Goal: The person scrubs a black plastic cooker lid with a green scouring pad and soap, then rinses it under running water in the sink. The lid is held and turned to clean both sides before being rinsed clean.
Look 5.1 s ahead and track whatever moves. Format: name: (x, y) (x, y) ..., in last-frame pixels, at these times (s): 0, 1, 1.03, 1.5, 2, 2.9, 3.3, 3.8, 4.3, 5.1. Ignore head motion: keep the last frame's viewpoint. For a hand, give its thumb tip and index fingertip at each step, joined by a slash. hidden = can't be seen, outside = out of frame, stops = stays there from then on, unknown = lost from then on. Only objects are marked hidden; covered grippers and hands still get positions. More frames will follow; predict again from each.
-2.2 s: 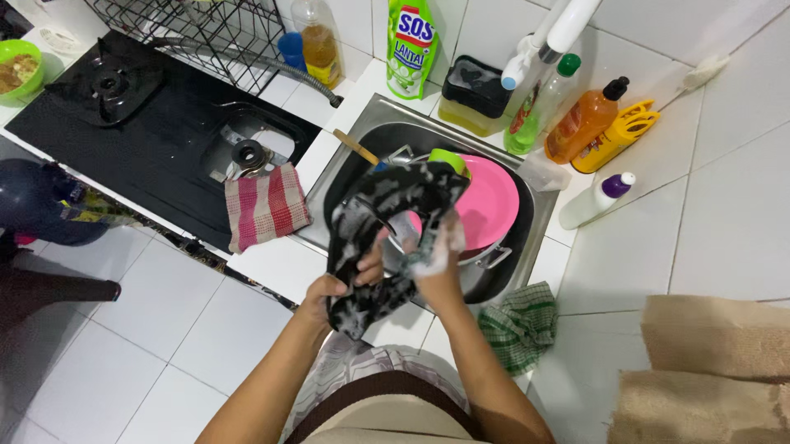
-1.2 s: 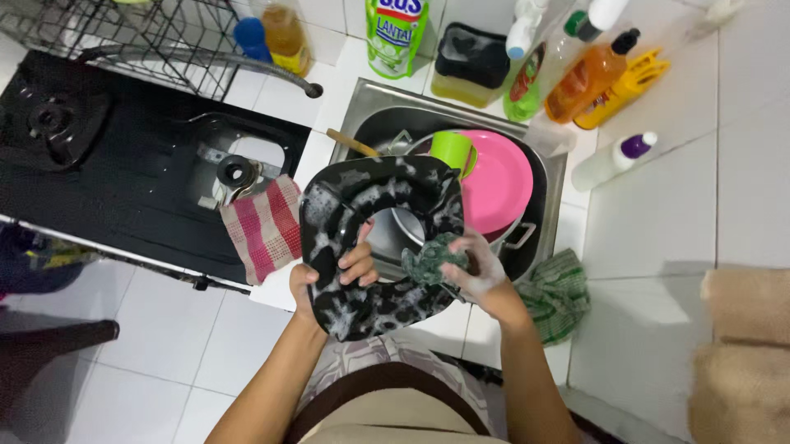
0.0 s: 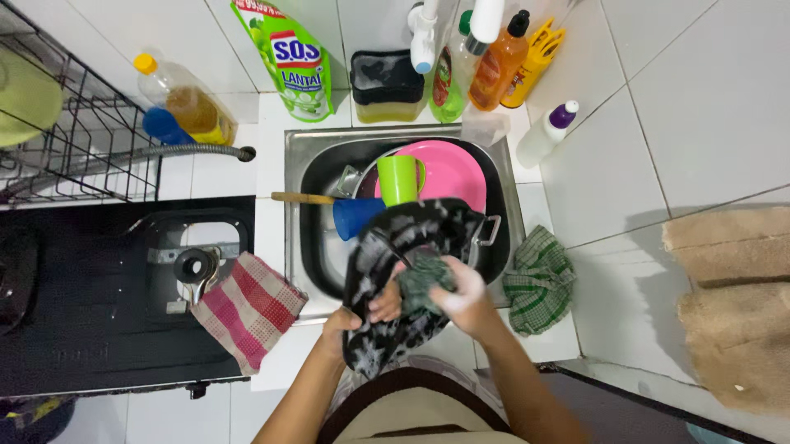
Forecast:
black square stove burner cover (cooker lid): (407, 277) (413, 298) (412, 297) (407, 277) (399, 288) (389, 280) (386, 244) (369, 273) (405, 326) (416, 350)
green scouring pad: (422, 280) (447, 232) (443, 227) (471, 218) (460, 243) (466, 245) (456, 243) (481, 206) (477, 221) (472, 241)
left hand: (361, 326)/(391, 287) (393, 330)/(395, 312) (390, 329)/(394, 311) (364, 324)/(410, 264) (347, 327)/(404, 272) (312, 273)/(366, 287) (324, 303)/(369, 264) (316, 315)/(345, 288) (376, 348)/(399, 327) (369, 420)/(394, 380)
right hand: (430, 290)/(425, 270) (459, 228)/(452, 217) (459, 222)/(454, 211) (496, 193)/(503, 173) (441, 258)/(454, 215) (466, 227)/(473, 222) (472, 229)/(455, 226) (469, 215)/(495, 183) (450, 226)/(439, 228) (507, 180)/(498, 195)

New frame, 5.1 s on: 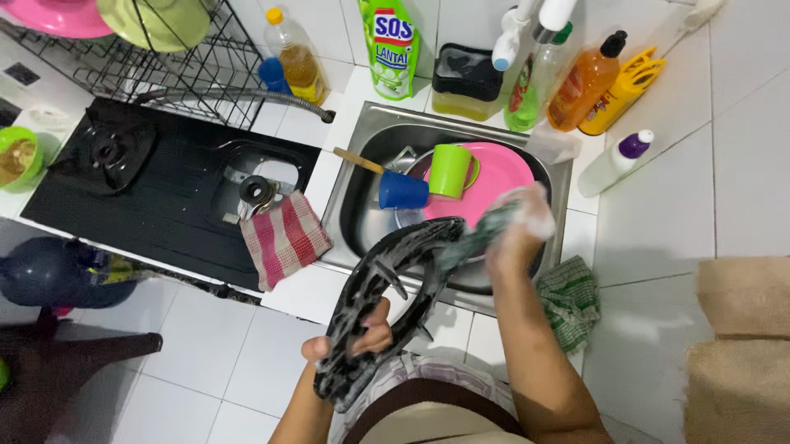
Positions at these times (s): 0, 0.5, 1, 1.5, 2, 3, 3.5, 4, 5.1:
black square stove burner cover (cooker lid): (385, 306) (398, 315) (419, 315) (363, 276) (380, 282) (408, 236) (444, 301) (432, 251) (392, 237)
green scouring pad: (479, 237) (449, 248) (442, 273) (434, 304) (439, 302) (456, 276) (430, 249) (480, 253) (497, 282)
left hand: (321, 342)/(359, 327) (371, 368)/(396, 338) (401, 376)/(411, 321) (281, 316)/(329, 295) (317, 292)/(359, 285) (379, 246)/(405, 224) (440, 288)/(442, 261) (462, 314)/(430, 254) (335, 237)/(372, 244)
right hand: (529, 188)/(517, 200) (455, 236)/(449, 232) (456, 231)/(440, 243) (430, 303)/(434, 269) (435, 286)/(444, 281) (444, 280)/(449, 271) (435, 251)/(436, 238) (491, 218)/(480, 222) (516, 259)/(503, 266)

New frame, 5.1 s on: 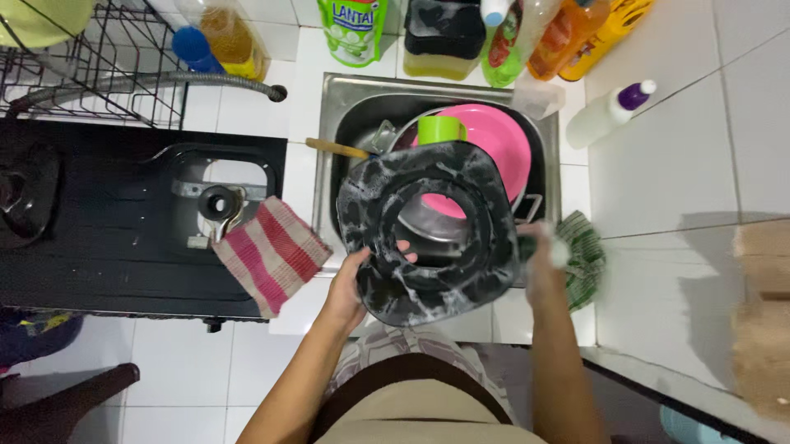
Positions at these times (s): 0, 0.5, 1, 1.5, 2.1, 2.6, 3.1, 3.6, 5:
black square stove burner cover (cooker lid): (427, 232) (393, 236) (340, 192) (327, 190) (343, 210) (339, 218) (327, 208) (336, 238) (387, 274)
green scouring pad: (527, 250) (425, 246) (286, 239) (383, 251) (448, 190) (455, 194) (464, 199) hidden hidden
left hand: (364, 244)/(403, 243) (321, 242)/(353, 244) (264, 219)/(307, 212) (238, 212)/(298, 207) (263, 233)/(320, 241) (271, 244)/(325, 253) (231, 234)/(291, 237) (258, 257)/(316, 263) (348, 288)/(375, 295)
right hand: (545, 225)/(529, 232) (325, 225)/(324, 198) (292, 280)/(280, 249) (356, 246)/(370, 242) (440, 186)/(456, 171) (424, 187)/(430, 160) (499, 167)/(513, 144) (437, 155)/(444, 147) (480, 173)/(468, 179)

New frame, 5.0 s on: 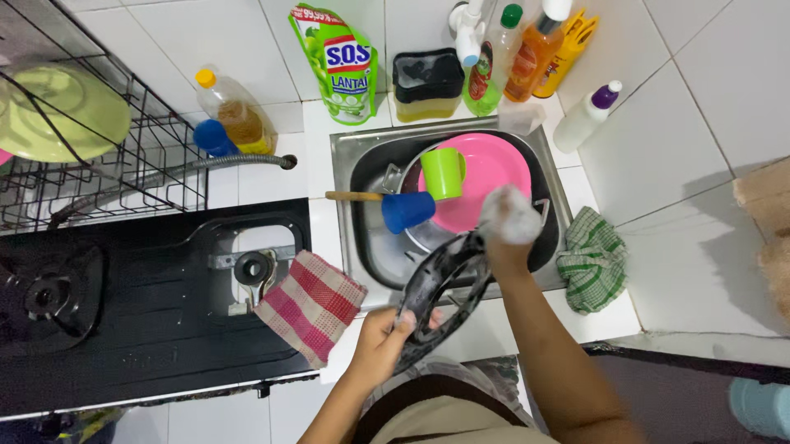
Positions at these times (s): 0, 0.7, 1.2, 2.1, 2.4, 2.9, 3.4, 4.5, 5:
black square stove burner cover (cooker lid): (442, 294) (493, 252) (533, 233) (510, 230) (513, 232) (534, 217) (543, 234) (574, 225) (579, 223)
green scouring pad: hidden (615, 224) hidden hidden hidden (540, 313) hidden (642, 197) (648, 199)
left hand: (411, 311)/(433, 316) (465, 274)/(478, 276) (556, 305)/(571, 251) (475, 282)/(490, 258) (482, 267)/(496, 251) (492, 260)/(511, 243) (537, 246)/(523, 225) (491, 29)/(469, 40) (506, 123)/(511, 140)
right hand: (507, 189)/(495, 196) (645, 193)/(617, 209) (583, 229)/(564, 233) (582, 200)/(572, 210) (620, 185)/(606, 182) (530, 322)/(521, 293) (573, 258)/(565, 263) (658, 181)/(633, 191) (663, 181)/(635, 191)

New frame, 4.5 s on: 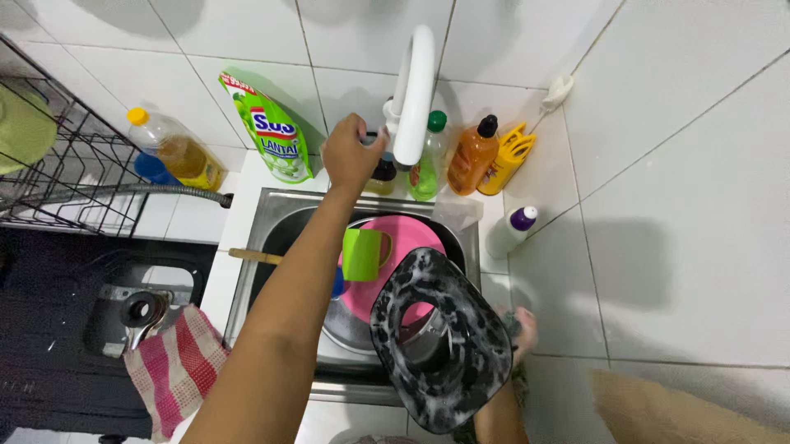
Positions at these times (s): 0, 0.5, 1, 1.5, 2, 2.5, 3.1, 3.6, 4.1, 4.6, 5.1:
black square stove burner cover (cooker lid): (439, 339) (441, 340) (436, 349) (437, 346) (439, 350) (441, 356) (442, 359) (441, 360) (441, 365) (456, 358) (431, 336)
green scouring pad: (510, 327) (509, 332) (502, 337) (502, 333) (503, 336) (502, 341) (503, 342) (501, 340) (503, 346) (525, 346) (481, 320)
left hand: (385, 131)/(361, 138) (411, 214)/(420, 229) (424, 226)/(424, 245) (430, 235)/(417, 256) (420, 229)/(406, 244) (422, 215)/(414, 225) (429, 202)/(419, 224) (414, 225)/(411, 234) (406, 203)/(407, 202) (365, 257)/(365, 227) (340, 323)/(373, 319)
right hand: (530, 313)/(501, 318) (528, 317)/(499, 320) (518, 322)/(489, 327) (517, 317)/(487, 323) (517, 319)/(488, 326) (518, 320)/(494, 337) (515, 323)/(483, 337) (511, 325)/(478, 331) (515, 325)/(490, 344) (536, 324)/(512, 335) (502, 314)/(480, 321)

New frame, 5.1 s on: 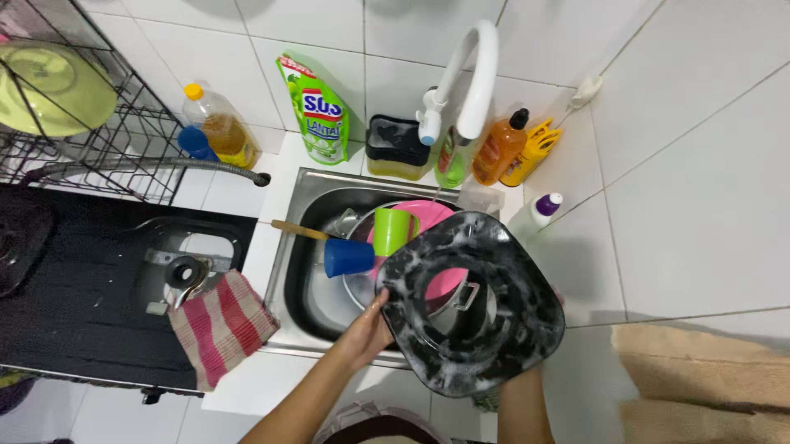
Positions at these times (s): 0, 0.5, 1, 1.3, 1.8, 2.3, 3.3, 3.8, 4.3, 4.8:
black square stove burner cover (cooker lid): (470, 303) (380, 275) (381, 283) (383, 286) (398, 299) (358, 286) (359, 297) (344, 272) (311, 249) (352, 255)
green scouring pad: (515, 292) (476, 269) (470, 257) (400, 286) (381, 302) (436, 247) (432, 276) (429, 261) (391, 132) (396, 126)
left hand: (384, 289)/(412, 289) (301, 269)/(341, 267) (298, 270)/(339, 273) (299, 273)/(340, 273) (318, 286)/(353, 285) (287, 280)/(322, 277) (285, 290)/(318, 281) (271, 270)/(300, 259) (245, 256)/(281, 250) (289, 245)/(319, 245)
right hand: (538, 284)/(517, 290) (497, 249)/(485, 262) (481, 239)/(466, 252) (421, 261)/(409, 276) (402, 290)/(387, 294) (459, 250)/(464, 228) (439, 285)/(443, 271) (451, 249)/(451, 248) (380, 137)/(406, 126) (399, 145)/(422, 116)

